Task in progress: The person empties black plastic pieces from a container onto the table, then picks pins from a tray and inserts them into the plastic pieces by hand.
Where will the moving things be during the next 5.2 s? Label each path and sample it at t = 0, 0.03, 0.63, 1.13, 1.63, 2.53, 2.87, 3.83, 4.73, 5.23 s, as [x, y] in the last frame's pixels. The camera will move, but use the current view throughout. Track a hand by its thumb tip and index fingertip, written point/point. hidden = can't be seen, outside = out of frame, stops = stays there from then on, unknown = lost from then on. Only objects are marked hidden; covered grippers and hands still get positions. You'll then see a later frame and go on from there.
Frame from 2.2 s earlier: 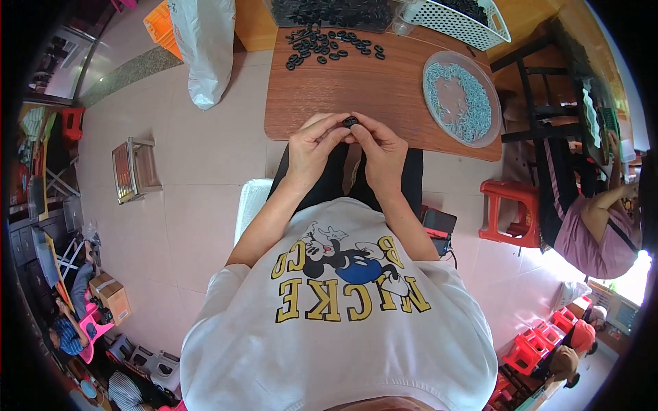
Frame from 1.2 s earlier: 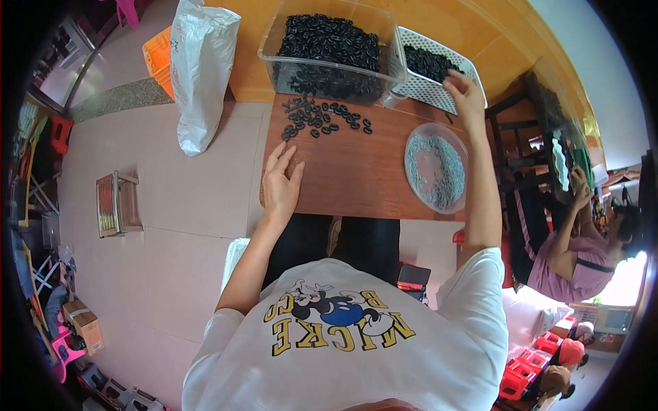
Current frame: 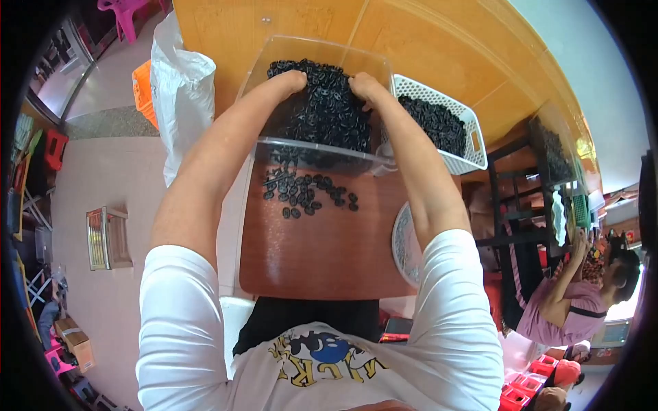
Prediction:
handful of black plastic pieces: [327, 86] [324, 83] [321, 71] [333, 80] [328, 183] [311, 203] [310, 206] [303, 208] [311, 200] [304, 200]
left hand: [300, 71]/[289, 73] [310, 69]/[297, 72] [303, 48]/[313, 55] [306, 78]/[326, 83] [325, 219]/[325, 208] [324, 259]/[329, 245] [308, 258]/[308, 244] [274, 245]/[277, 217] [296, 256]/[316, 238] [283, 242]/[287, 221]
right hand: [339, 77]/[343, 79] [343, 77]/[346, 81] [328, 46]/[316, 51] [351, 76]/[327, 80] [341, 217]/[333, 210] [342, 246]/[338, 232] [350, 253]/[342, 240] [325, 266]/[325, 261] [332, 253]/[332, 248] [337, 270]/[337, 264]

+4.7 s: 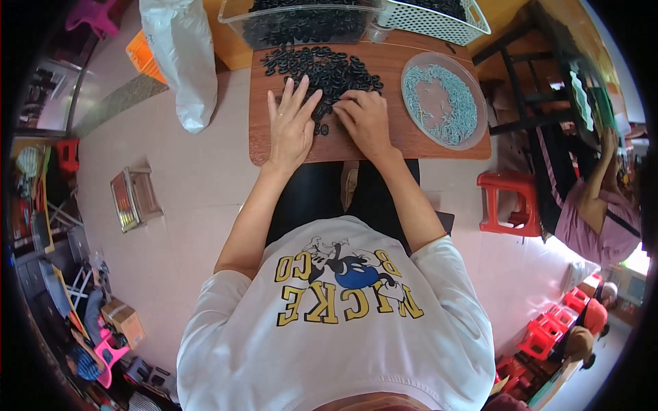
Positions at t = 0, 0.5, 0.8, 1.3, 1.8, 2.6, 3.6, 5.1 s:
small black plastic piece: hidden [339, 128] [337, 129] [346, 159] [355, 188] [356, 183] [401, 140] [376, 164]
small metal pin: hidden hidden hidden hidden hidden hidden [381, 135] [373, 163]
left hand: [304, 116]/[320, 91] [289, 103]/[290, 83] [314, 115]/[319, 94] [305, 121]/[325, 96] [410, 83]/[417, 79] [416, 71]/[419, 69] [373, 133]/[374, 126] [368, 161]/[369, 150]
right hand: [342, 110]/[341, 105] [350, 127]/[349, 121] [341, 133]/[341, 126] [376, 169]/[375, 161] [359, 187]/[354, 186] [359, 186]/[355, 177] [400, 147]/[399, 135] [380, 170]/[378, 161]

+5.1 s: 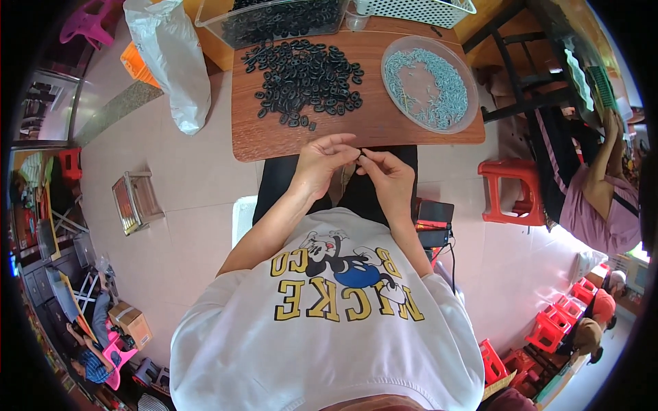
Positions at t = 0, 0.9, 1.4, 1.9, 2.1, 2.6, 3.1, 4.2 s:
small black plastic piece: [361, 153] [348, 158] [337, 142] [343, 143] [348, 147] [338, 150] [338, 155] [335, 158]
small metal pin: [358, 152] [345, 161] [333, 139] [340, 142] [344, 146] hidden hidden hidden
black oval plastic piece: [293, 120] [311, 127] [322, 131] [334, 144] [330, 146] [336, 139] [337, 144] [333, 155]
left hand: [352, 151]/[353, 139] [294, 133]/[293, 125] [313, 135]/[317, 125] [326, 147]/[333, 130] [324, 147]/[329, 138] [327, 141]/[333, 130] [330, 145]/[333, 134] [331, 167]/[331, 146]
right hand: [365, 159]/[363, 151] [351, 160]/[349, 155] [343, 144]/[340, 139] [348, 145]/[348, 138] [354, 147]/[352, 138] [346, 151]/[345, 147] [345, 155]/[343, 153] [342, 168]/[338, 145]

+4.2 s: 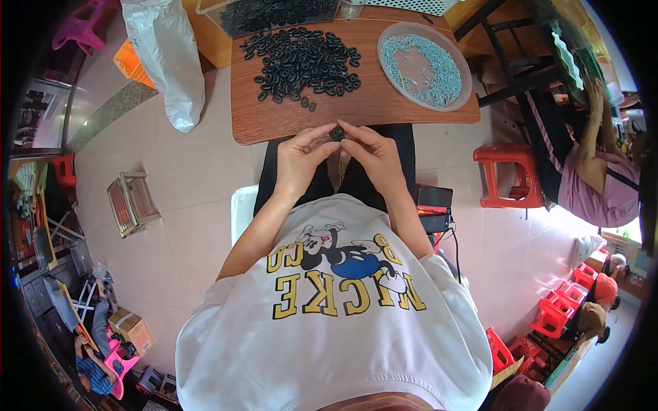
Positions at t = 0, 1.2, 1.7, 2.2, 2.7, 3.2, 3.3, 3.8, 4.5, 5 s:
small black plastic piece: [337, 136] [349, 82] hidden hidden hidden hidden hidden hidden hidden hidden
black oval plastic piece: [336, 132] [348, 80] hidden hidden hidden hidden hidden hidden hidden hidden
small black plastic piece: [311, 106] [311, 106] [315, 106] [337, 126] [343, 155] [344, 153] [349, 152] [391, 103] [376, 108] [372, 117]
small metal pin: hidden hidden hidden hidden hidden hidden hidden [379, 90] [374, 102] [371, 115]
left hand: [333, 145]/[333, 124] [322, 142]/[307, 107] [297, 125]/[295, 117] [349, 78]/[349, 72] [395, 46]/[398, 43] [400, 47]/[400, 43] [401, 48]/[400, 44] [370, 85]/[376, 82] [364, 102]/[366, 94] [366, 112]/[367, 105]
right hand: [345, 144]/[341, 123] [364, 81]/[360, 70] [319, 106]/[320, 97] [344, 128]/[341, 123] [353, 150]/[348, 151] [356, 149]/[350, 149] [360, 147]/[353, 148] [398, 107]/[393, 96] [381, 113]/[380, 101] [375, 120]/[373, 113]

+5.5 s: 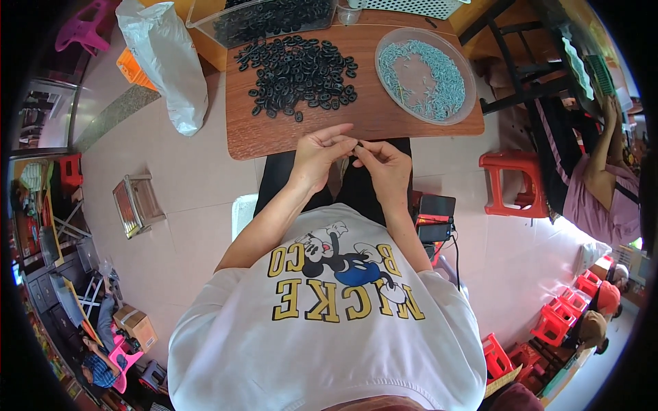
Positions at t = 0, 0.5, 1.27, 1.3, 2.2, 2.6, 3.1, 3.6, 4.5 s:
small black plastic piece: [359, 145] [351, 145] [340, 136] [340, 137] [337, 140] [339, 139] [339, 139] [339, 144] [333, 126]
small metal pin: [356, 138] [345, 145] [336, 135] [336, 135] hidden hidden hidden hidden hidden
black oval plastic piece: [298, 116] [300, 117] [322, 124] [324, 125] [337, 133] [338, 134] [338, 137] [338, 142] [332, 125]
left hand: [351, 142]/[351, 126] [303, 122]/[296, 111] [314, 127]/[317, 117] [315, 127]/[319, 117] [327, 138]/[330, 130] [329, 143]/[331, 131] [331, 148]/[332, 134] [331, 152]/[332, 138] [318, 145]/[314, 117]
right hand: [359, 150]/[359, 143] [353, 147]/[351, 143] [345, 140]/[343, 134] [345, 140]/[343, 134] [342, 142]/[342, 135] [343, 145]/[344, 124] [344, 146]/[343, 125] [344, 151]/[341, 134] [343, 128]/[337, 118]

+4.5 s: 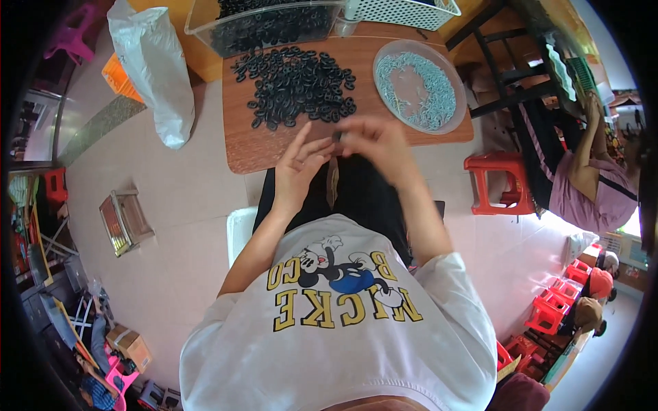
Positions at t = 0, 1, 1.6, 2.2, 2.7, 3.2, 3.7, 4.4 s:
left hand: [322, 155]/[316, 128] [338, 211]/[350, 185] [338, 214]/[337, 202] [322, 193]/[345, 195] [260, 180]/[262, 158] [278, 175]/[288, 161] [376, 93]/[380, 84] [397, 93]/[398, 93]
right hand: [347, 139]/[341, 128] [335, 165]/[335, 171] [332, 181]/[329, 169] [334, 146]/[325, 139] [311, 120]/[310, 112] [320, 97]/[318, 91] [350, 169]/[345, 164] [337, 174]/[330, 169]

